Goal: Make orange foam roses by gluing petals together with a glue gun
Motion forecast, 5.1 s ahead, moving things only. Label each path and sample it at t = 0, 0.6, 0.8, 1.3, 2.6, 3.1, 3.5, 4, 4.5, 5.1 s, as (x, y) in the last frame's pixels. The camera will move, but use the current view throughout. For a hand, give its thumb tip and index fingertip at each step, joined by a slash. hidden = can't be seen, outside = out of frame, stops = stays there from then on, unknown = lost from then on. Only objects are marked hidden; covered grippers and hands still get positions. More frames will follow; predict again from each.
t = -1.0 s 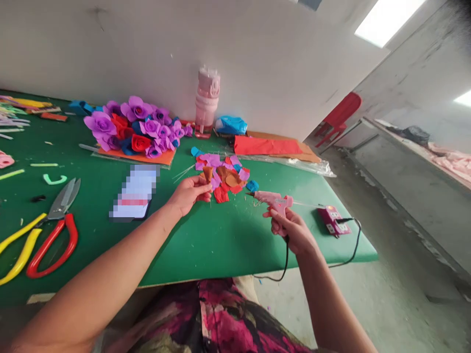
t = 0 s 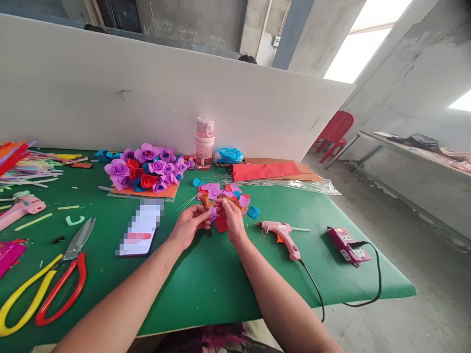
right hand: (223, 198)/(215, 202) (211, 212)/(212, 208) (209, 212)/(212, 210) (218, 209)/(210, 207) (207, 210)/(210, 211) (217, 204)/(213, 205) (213, 208)/(213, 210) (208, 211)/(209, 214) (220, 202)/(215, 203) (208, 211)/(209, 211)

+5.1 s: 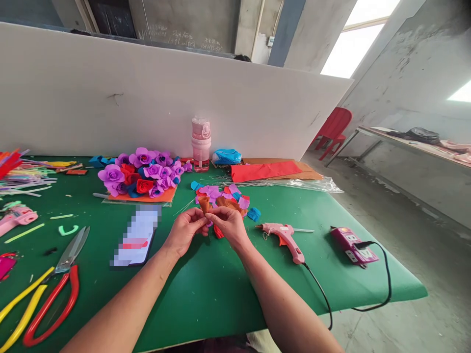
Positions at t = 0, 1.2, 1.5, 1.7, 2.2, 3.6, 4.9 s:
orange foam rosebud on wire stem: (205, 205) (192, 198) (184, 197) (184, 199) (196, 193) (216, 199) (222, 229)
orange foam petal: hidden hidden hidden hidden hidden (226, 218) (220, 248)
left hand: (212, 218)/(205, 220) (203, 211)/(196, 214) (196, 210)/(191, 211) (196, 209)/(191, 210) (198, 210)/(194, 207) (227, 221)/(222, 216) (221, 243)/(219, 243)
right hand: (206, 215)/(207, 215) (218, 202)/(219, 218) (201, 229)/(205, 231) (208, 217)/(207, 217) (248, 205)/(244, 207) (230, 221)/(232, 226) (291, 238)/(295, 247)

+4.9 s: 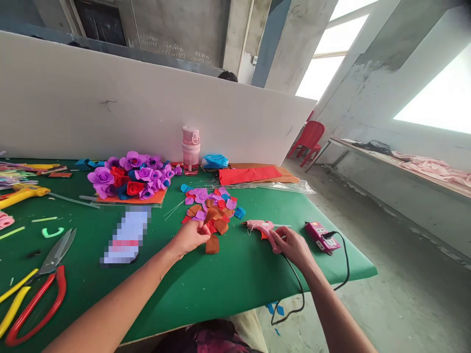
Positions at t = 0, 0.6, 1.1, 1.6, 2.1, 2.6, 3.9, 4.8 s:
pink hot glue gun: (265, 229) (264, 230) (240, 236) (226, 242) (224, 243) (223, 243) (223, 245) (226, 240)
left hand: (210, 239)/(207, 238) (203, 236)/(201, 237) stops
right hand: (272, 232)/(275, 240) (271, 241)/(269, 237) (245, 246)/(237, 248) (230, 255)/(226, 249) (228, 258)/(224, 251) (227, 257)/(223, 250) (228, 258)/(225, 257) (233, 253)/(223, 244)

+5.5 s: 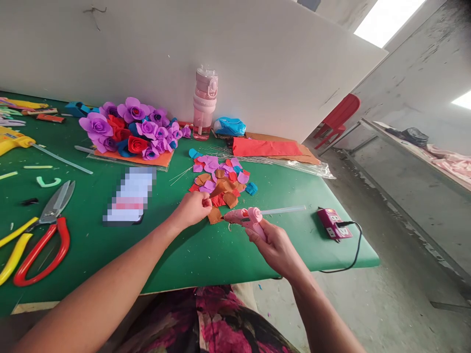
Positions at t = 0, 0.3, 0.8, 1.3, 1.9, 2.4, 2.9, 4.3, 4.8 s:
pink hot glue gun: (247, 218) (240, 220) (245, 217) (242, 218) (244, 218) (245, 218) (248, 215) (236, 221) (234, 221)
right hand: (248, 228)/(237, 221) (241, 233)/(239, 235) (246, 229)/(238, 222) (244, 229)/(238, 228) (246, 229)/(237, 223) (246, 230)/(240, 228) (248, 227)/(243, 228) (237, 233)/(237, 238) (236, 234)/(234, 235)

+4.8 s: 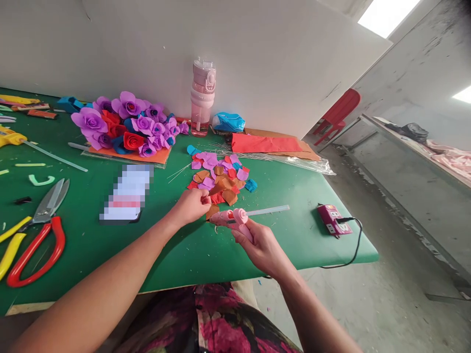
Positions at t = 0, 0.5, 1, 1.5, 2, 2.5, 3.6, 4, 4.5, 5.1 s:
pink hot glue gun: (233, 219) (236, 219) (253, 213) (270, 207) stops
orange foam rosebud on wire stem: hidden hidden hidden hidden (206, 176) (192, 162) (202, 159) (208, 164) (209, 165) (212, 169)
orange foam petal: (212, 212) (212, 212) (212, 212) (212, 212) (212, 212) (214, 172) (234, 170) (232, 172) (230, 174) (227, 177)
left hand: (207, 204)/(205, 207) (207, 206)/(206, 208) (207, 206)/(206, 208) (209, 207)/(206, 208) (214, 198)/(207, 199) (197, 176)/(195, 178) (209, 183)/(201, 178) (213, 186)/(207, 184) (214, 189)/(208, 185) (215, 190)/(210, 187)
right hand: (235, 231)/(233, 233) (237, 231)/(236, 234) (253, 222)/(250, 231) (271, 207)/(270, 221) (245, 196)/(239, 199) (214, 166)/(209, 175) (228, 164)/(225, 170) (224, 167)/(222, 171) stops

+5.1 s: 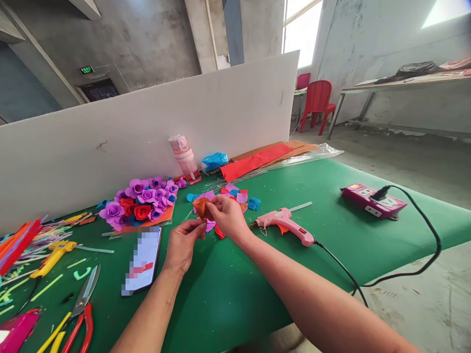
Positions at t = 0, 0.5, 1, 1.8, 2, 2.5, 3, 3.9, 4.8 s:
orange foam rosebud on wire stem: (199, 207) (197, 208) (196, 210) (197, 211) (201, 205) (193, 211) (193, 211) (183, 213) (184, 212)
orange foam petal: (204, 208) (197, 211) (190, 212) (185, 212) (189, 207) (180, 214) (179, 214) (169, 216) (171, 216)
left hand: (208, 225)/(206, 224) (204, 223)/(202, 224) (202, 222)/(200, 224) (202, 221)/(202, 227) (195, 218)/(195, 217) (192, 220)/(197, 222) (195, 221)/(198, 223) (189, 220)/(191, 219) (193, 220)/(196, 218)
right hand: (208, 204)/(209, 209) (201, 203)/(199, 208) (201, 218)/(195, 209) (192, 220)/(196, 209) (194, 214)/(199, 204) (190, 222)/(195, 209) (190, 225)/(194, 208) (188, 223)/(195, 220) (189, 218)/(198, 220)

